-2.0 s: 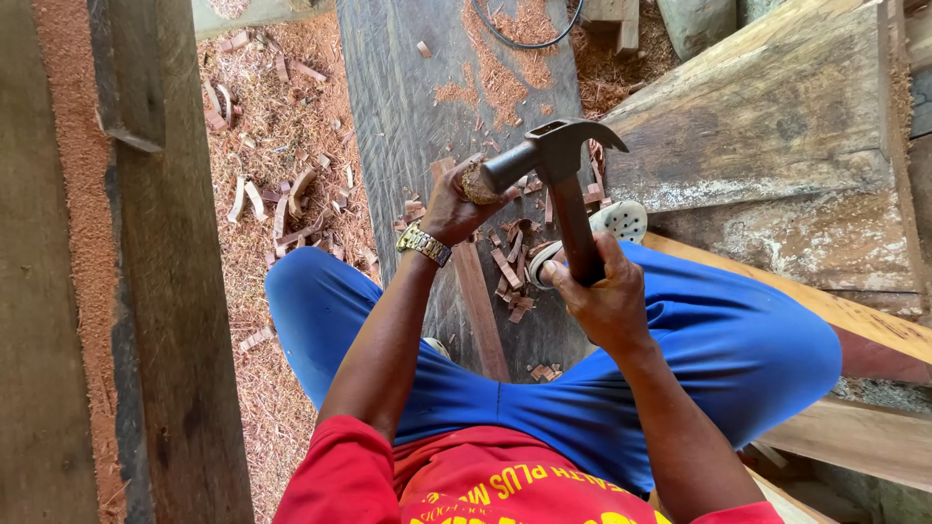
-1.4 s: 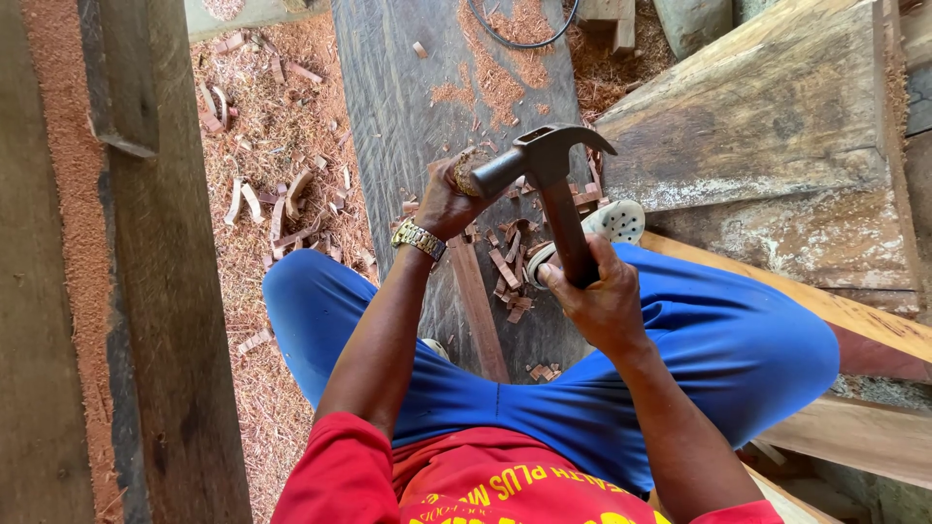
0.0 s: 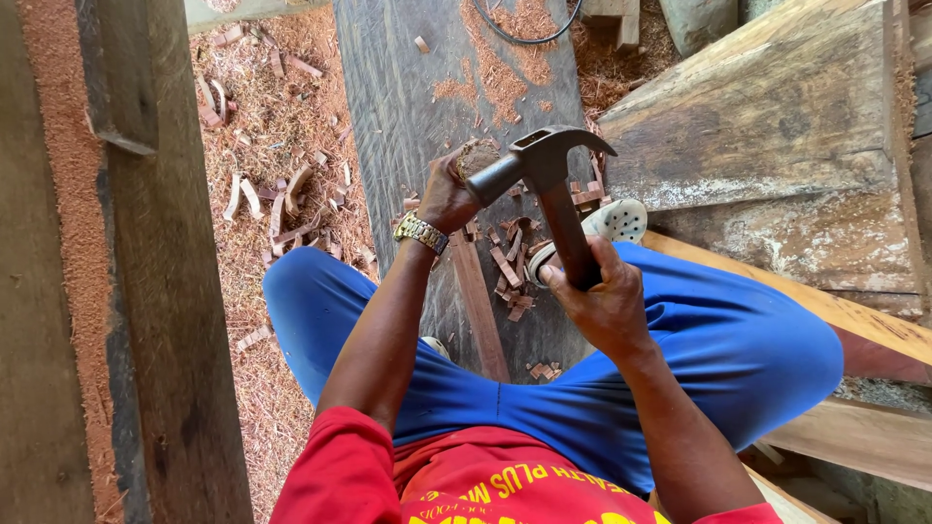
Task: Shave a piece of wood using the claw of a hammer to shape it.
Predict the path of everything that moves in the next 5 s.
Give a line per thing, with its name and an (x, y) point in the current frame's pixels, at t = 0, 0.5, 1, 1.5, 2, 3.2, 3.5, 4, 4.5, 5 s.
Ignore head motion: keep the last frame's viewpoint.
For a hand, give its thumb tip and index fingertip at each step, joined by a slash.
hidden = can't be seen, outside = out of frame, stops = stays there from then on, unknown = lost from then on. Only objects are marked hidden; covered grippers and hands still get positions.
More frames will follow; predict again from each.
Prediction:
claw hammer: (553, 191) (554, 190) (541, 183) (511, 183) (498, 181) (468, 186) (490, 208) (510, 155) (473, 179) (482, 209)
chisel with round wooden handle: (476, 160) (476, 162) (471, 161) (466, 194) (446, 193) (444, 203) (454, 208) (451, 199) (446, 206) (446, 215)
left hand: (500, 186)/(499, 160) (500, 185)/(500, 165) (454, 153)/(476, 163) (475, 186)/(474, 170) (465, 181)/(467, 172) (482, 199)/(478, 184) (471, 200)/(465, 186) (483, 211)/(478, 193) (478, 215)/(467, 199) (477, 217)/(477, 203)
right hand: (546, 272)/(568, 257) (547, 273)/(569, 255) (542, 266)/(567, 251) (526, 262)/(547, 246) (530, 267)/(556, 234) (527, 271)/(545, 234) (537, 270)/(552, 245) (535, 243)/(570, 198) (530, 259)/(548, 229) (536, 279)/(551, 239)

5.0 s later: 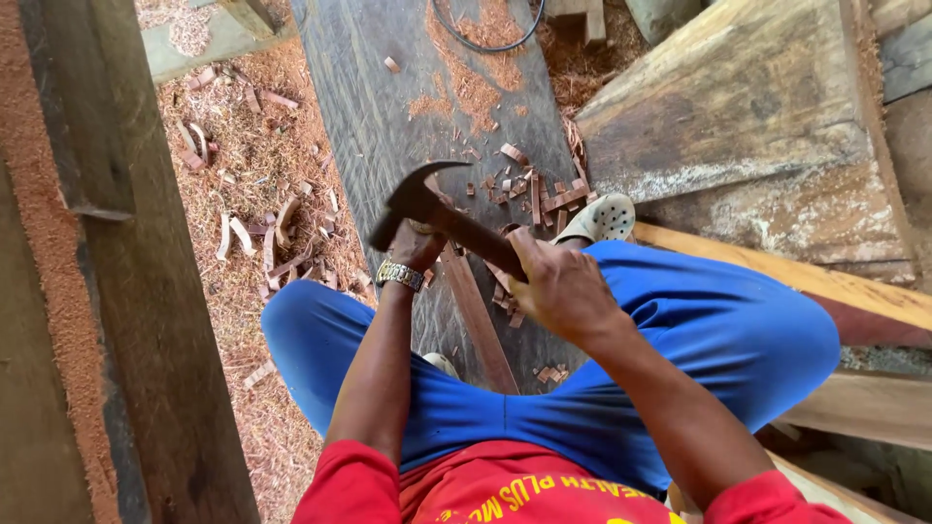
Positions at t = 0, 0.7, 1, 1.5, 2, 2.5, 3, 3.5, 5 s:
claw hammer: (446, 220) (445, 220) (438, 204) (463, 230) (458, 237) (507, 173) (522, 167) (512, 173) (461, 223)
chisel with round wooden handle: (421, 226) (422, 228) (422, 229) (434, 212) (446, 194) (459, 174) (447, 196) (452, 198) hidden
left hand: (452, 223)/(450, 209) (450, 220)/(451, 204) (449, 227)/(427, 207) (450, 241)/(447, 235) (453, 235)/(455, 223) (492, 199)/(487, 191) (487, 206)/(474, 200) (489, 211)/(471, 197) (464, 212)/(461, 186)
right hand: (510, 280)/(518, 239) (498, 268)/(518, 243) (501, 263)/(516, 237) (515, 280)/(521, 250) (513, 284)/(515, 254) (530, 247)/(549, 226) (530, 242)/(551, 223) (523, 248)/(543, 228) (519, 267)/(532, 242)

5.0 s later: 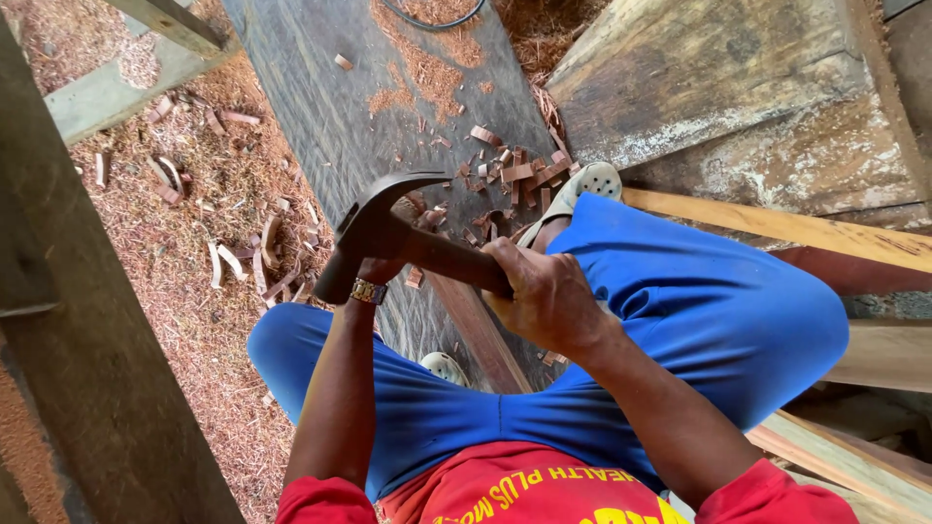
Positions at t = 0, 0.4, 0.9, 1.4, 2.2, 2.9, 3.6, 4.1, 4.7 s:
claw hammer: (415, 246) (417, 247) (417, 238) (417, 242) (427, 211) (423, 230) (416, 251) (402, 258) (401, 267)
left hand: (430, 222)/(424, 194) (421, 230)/(417, 213) (424, 229)/(419, 206) (417, 222)/(417, 205) (426, 231)/(425, 209) (431, 232)/(429, 216) (413, 219)/(419, 208) (431, 221)/(427, 206) (429, 230)/(428, 220)
right hand: (485, 282)/(492, 256) (496, 295)/(491, 246) (494, 292)/(494, 239) (494, 292)/(493, 240) (487, 265)/(500, 230) (495, 270)/(500, 241) (488, 274)/(492, 246) (486, 280)/(482, 246) (468, 287)/(480, 255)

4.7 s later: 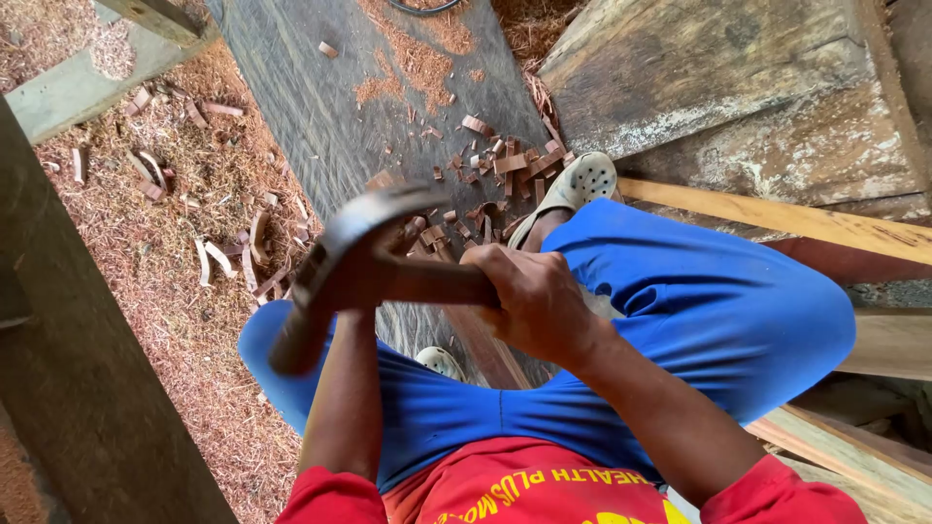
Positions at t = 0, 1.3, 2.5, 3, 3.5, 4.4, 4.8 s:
claw hammer: (390, 277) (424, 251) (421, 253) (424, 250) (436, 226) (472, 208) (492, 215)
left hand: (420, 230)/(419, 220) (402, 222)/(409, 212) (422, 230)/(418, 226) (425, 233)/(425, 229) (413, 211)/(421, 219) (433, 222)/(418, 182) (440, 223)/(429, 200)
right hand: (460, 294)/(472, 262) (494, 291)/(492, 257) (484, 291)/(486, 256) (488, 290)/(491, 258) (501, 271)/(504, 247) (488, 285)/(502, 258) (497, 293)/(511, 273)

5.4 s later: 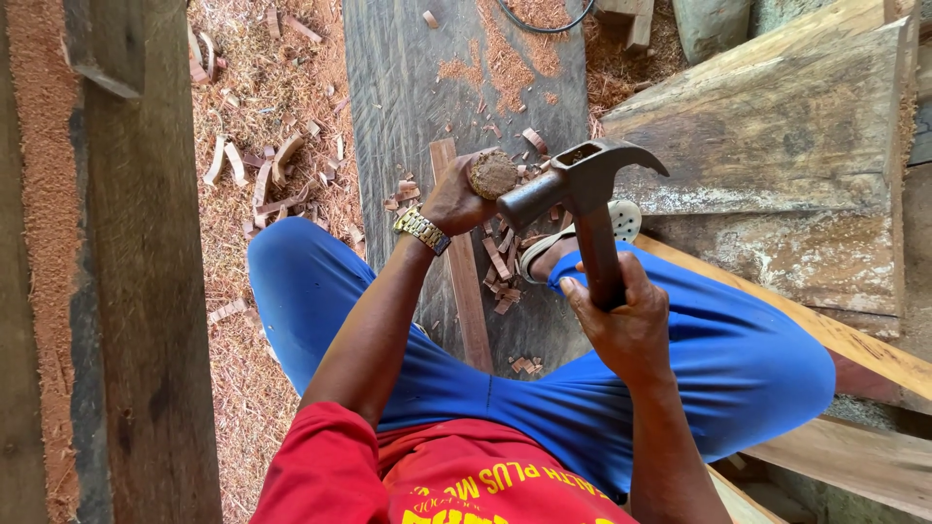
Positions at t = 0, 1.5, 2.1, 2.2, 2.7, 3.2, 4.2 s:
claw hammer: (591, 210) (584, 205) (520, 218) (519, 213) (513, 226) (518, 226) (541, 252)
chisel with round wooden handle: (492, 175) (496, 178) (480, 177) (476, 173) (472, 185) (467, 191) (474, 196)
left hand: (511, 194)/(514, 174) (520, 204)/(519, 170) (510, 209)/(517, 178) (509, 208)/(516, 176) (503, 203)/(510, 173) (477, 186)/(496, 182) (490, 208)/(480, 183)
right hand: (564, 285)/(587, 268) (563, 280)/(588, 261) (551, 283)/(566, 255) (551, 285)/(572, 255) (552, 294)/(569, 250) (552, 288)/(568, 257) (555, 294)/(580, 266)

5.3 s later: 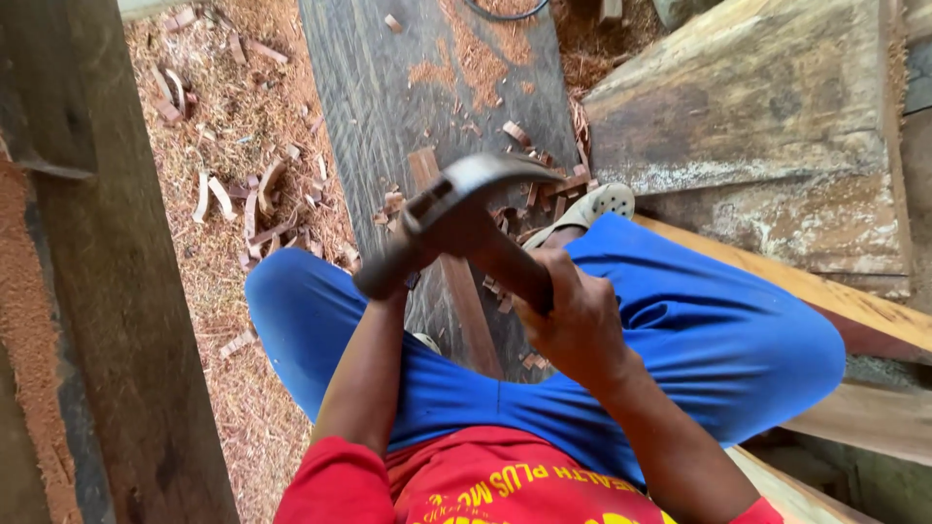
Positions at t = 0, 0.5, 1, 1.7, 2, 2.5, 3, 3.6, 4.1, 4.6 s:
claw hammer: (479, 237) (477, 237) (462, 238) (530, 224) (529, 228) (525, 229) (521, 238) (508, 263) (466, 255) (466, 249)
left hand: (456, 224)/(457, 205) (459, 234)/(446, 214) (456, 226)/(454, 215) (479, 220)/(469, 173) (477, 215)/(471, 186) (478, 217)/(470, 184) (480, 234)/(477, 202) (446, 215)/(458, 200) (473, 233)/(470, 210) (457, 238)/(459, 216)
right hand: (514, 292)/(531, 259) (515, 296)/(530, 264) (513, 307)/(523, 266) (533, 289)/(556, 275) (531, 291)/(552, 276) (529, 291)/(550, 275) (528, 295)/(545, 277) (531, 309)/(547, 280) (524, 312)/(532, 281) (524, 307)/(531, 269)

